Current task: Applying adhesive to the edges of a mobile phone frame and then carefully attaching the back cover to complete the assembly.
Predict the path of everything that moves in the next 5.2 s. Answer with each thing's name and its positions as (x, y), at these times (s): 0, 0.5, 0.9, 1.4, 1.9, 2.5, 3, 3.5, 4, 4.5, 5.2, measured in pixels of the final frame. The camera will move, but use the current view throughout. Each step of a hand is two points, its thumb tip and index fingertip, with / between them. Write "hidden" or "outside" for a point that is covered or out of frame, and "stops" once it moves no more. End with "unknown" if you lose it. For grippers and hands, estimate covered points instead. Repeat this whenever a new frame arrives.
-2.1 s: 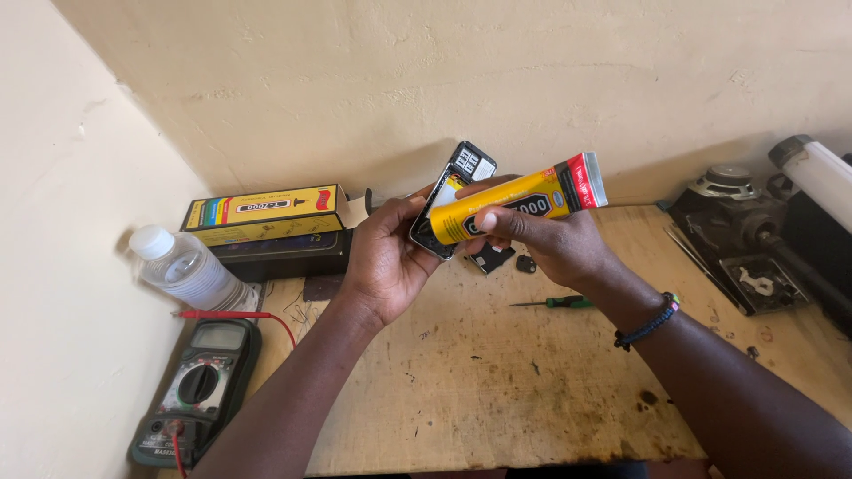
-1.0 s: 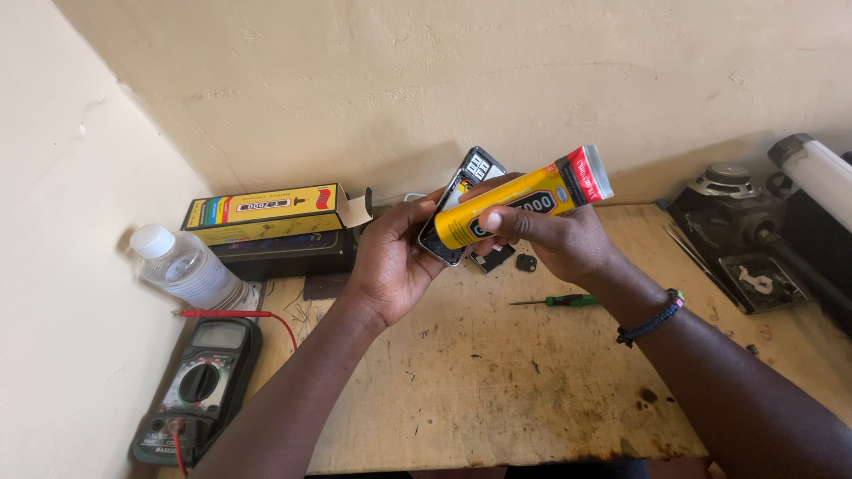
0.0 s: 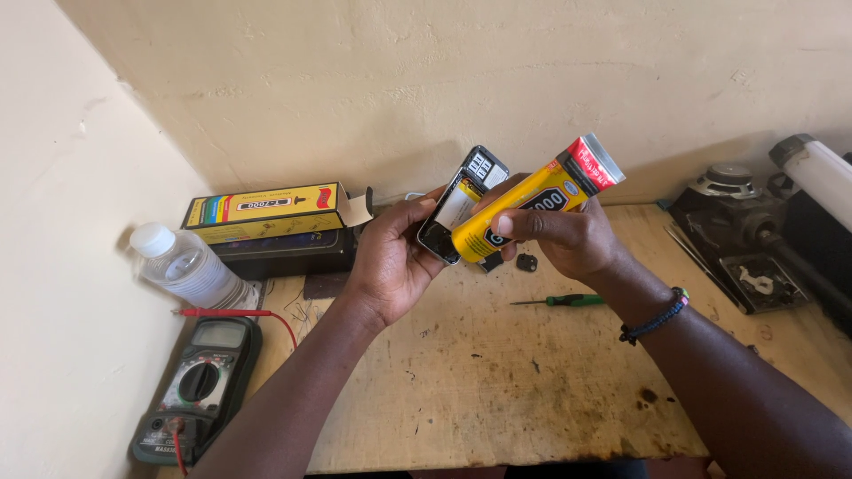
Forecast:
yellow glue tube: (535, 201) (538, 200) (534, 190) (553, 162) (584, 144) (579, 148) (616, 123) (624, 121) (563, 151) (492, 235) (420, 221)
open mobile phone: (461, 204) (461, 203) (461, 203) (459, 207) (465, 206) (465, 208) (471, 257) (485, 324) stops
small black glue cap: hidden hidden hidden hidden hidden hidden (585, 238) hidden hidden hidden (564, 230)
left hand: (427, 201)/(449, 187) (425, 201)/(447, 187) (428, 199)/(451, 183) (434, 201)/(458, 179) (435, 202)/(459, 181) (437, 202)/(461, 181) (430, 185)/(479, 236) (481, 223)/(497, 304) (497, 242)/(493, 261) (516, 266)/(513, 204) (483, 225)/(453, 225)
right hand: (502, 232)/(495, 199) (504, 232)/(497, 199) (503, 211)/(493, 186) (535, 161)/(521, 158) (575, 120)/(569, 129) (557, 126)/(561, 136) (651, 81)/(604, 136) (676, 79)/(620, 147) (597, 104)/(548, 159) (500, 154)/(491, 252) (573, 231)/(573, 226)

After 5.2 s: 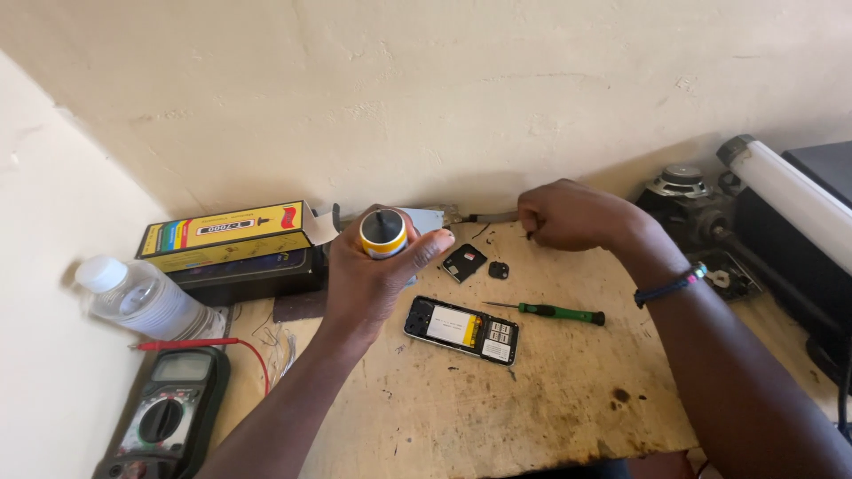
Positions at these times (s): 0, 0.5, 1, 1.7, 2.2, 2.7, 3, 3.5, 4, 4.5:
small black glue cap: (530, 236) (438, 170) (406, 189) (394, 208) stops
right hand: (539, 237)/(538, 232) (445, 185)/(426, 164) (420, 179)/(399, 193) (404, 199)/(390, 211) (402, 199)/(390, 209) (425, 198)/(390, 211) (411, 198)/(393, 212) stops

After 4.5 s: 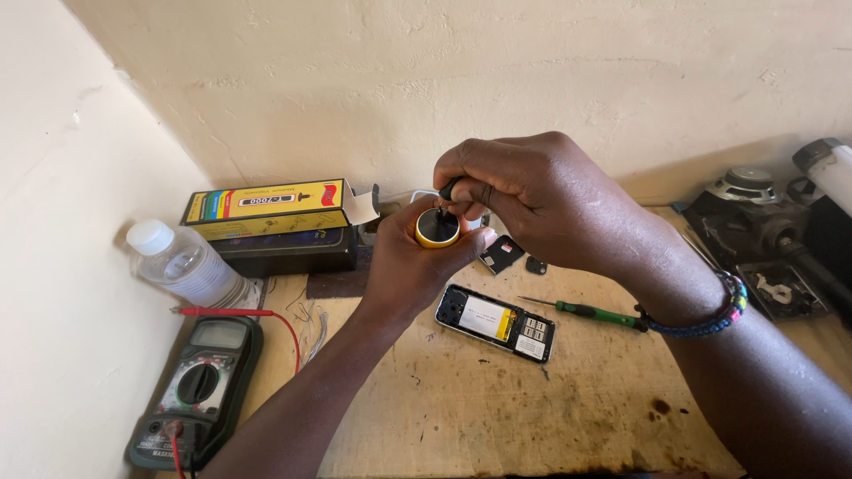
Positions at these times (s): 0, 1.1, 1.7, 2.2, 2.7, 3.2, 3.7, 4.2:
yellow glue tube: (437, 232) (446, 240) (433, 235) (416, 222) (471, 224) (612, 243) (614, 235) (614, 235)
light blue phone back cover: (423, 196) (423, 196) (423, 196) (423, 196) (423, 196) (423, 196) (445, 212) (441, 210)
small black glue cap: (450, 189) (453, 222) (441, 224) (428, 212) (427, 201) (556, 242) (555, 226) (555, 226)
left hand: (489, 235)/(468, 231) (486, 244)/(470, 240) (472, 239)/(463, 230) (475, 230)/(448, 220) (445, 213)/(460, 161) (443, 194)/(448, 199) (407, 199)/(417, 187) (401, 220)/(423, 205)
right hand: (460, 181)/(443, 193) (502, 209)/(468, 220) (447, 211)/(469, 226) (425, 242)/(470, 220) (477, 258)/(469, 226) (634, 253)/(591, 235) (586, 211)/(564, 201) (455, 248)/(461, 223)

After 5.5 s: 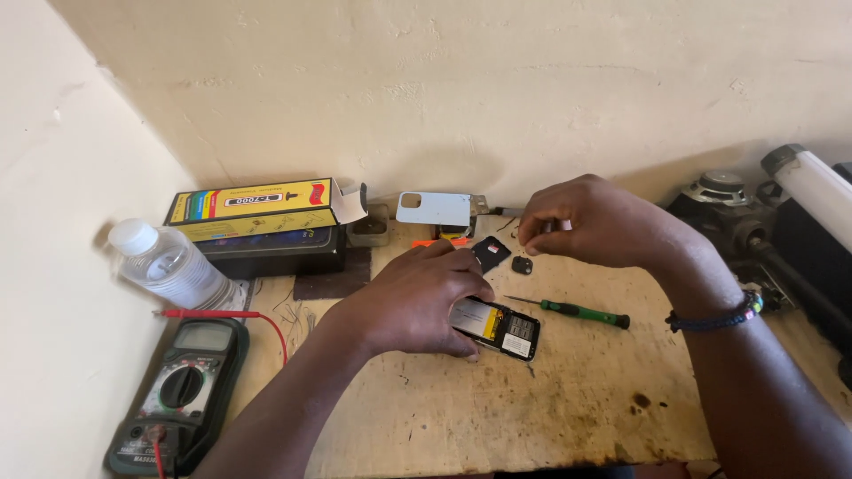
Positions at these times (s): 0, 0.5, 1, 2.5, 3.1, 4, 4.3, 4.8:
open mobile phone: (487, 325) (482, 322) (472, 284) (513, 323) (491, 310) stops
metal tweezers: (691, 265) (691, 265) (691, 265) (691, 265) (691, 265) (701, 299) (800, 220) (507, 159)
left hand: (474, 357)/(483, 302) (476, 354)/(466, 304) (469, 317)/(450, 270) (481, 349)/(492, 300) (715, 263)/(712, 251) (652, 224)/(632, 219) (729, 224)/(731, 219) (487, 203)/(481, 199)
right hand: (528, 245)/(535, 251) (510, 268)/(503, 263) (487, 323)/(468, 261) (670, 136)/(638, 180) (710, 184)/(657, 198) (690, 174)/(664, 203) (665, 156)/(651, 193) (526, 157)/(504, 175)

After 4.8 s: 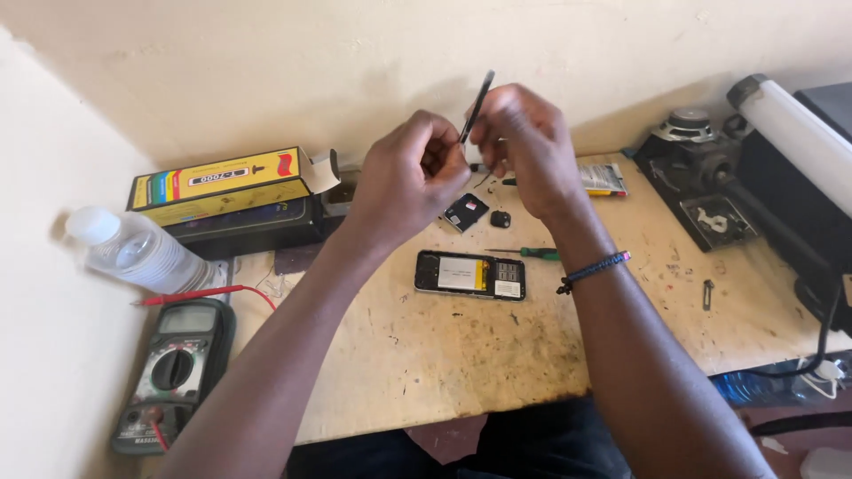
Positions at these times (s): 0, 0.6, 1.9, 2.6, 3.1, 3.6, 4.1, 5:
open mobile phone: (470, 275) (470, 275) (452, 238) (454, 239) stops
metal tweezers: (477, 109) (486, 119) (492, 173) (491, 173) (491, 178) (488, 181) (484, 178) (490, 174)
left hand: (460, 156)/(453, 152) (474, 263)/(467, 240) (439, 273)/(439, 217) (440, 273)/(439, 222) stops
right hand: (495, 104)/(474, 125) (479, 112)/(468, 137) (472, 215)/(479, 196) (470, 218)/(476, 198) (474, 219)/(479, 200) (472, 224)/(477, 205) (469, 223)/(474, 203) (471, 218)/(475, 197)

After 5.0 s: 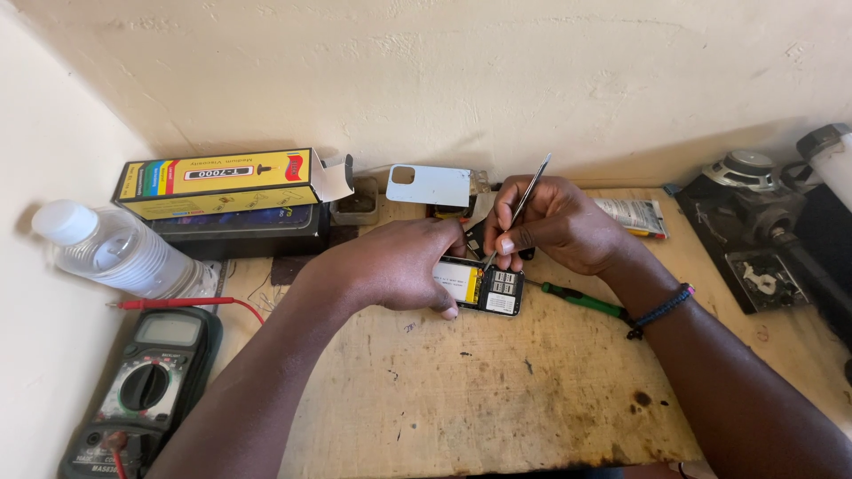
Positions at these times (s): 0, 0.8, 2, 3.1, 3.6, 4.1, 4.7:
open mobile phone: (474, 286) (473, 285) (478, 306) (461, 307) stops
light blue phone back cover: (429, 185) (429, 185) (429, 185) (454, 177) (457, 262) (453, 296) (454, 303)
metal tweezers: (522, 208) (543, 193) (553, 268) (559, 263) stops
left hand: (455, 317)/(457, 256) (454, 319)/(456, 261) (462, 325)/(459, 282) (423, 185)/(423, 184) (440, 227)/(458, 232) (394, 252)/(423, 274) (380, 264)/(413, 282)
right hand: (494, 254)/(502, 231) (510, 235)/(515, 213) (573, 281)/(573, 273) (506, 198)/(508, 176) (462, 292)/(452, 230) (450, 337)/(438, 298) (449, 344)/(438, 305)

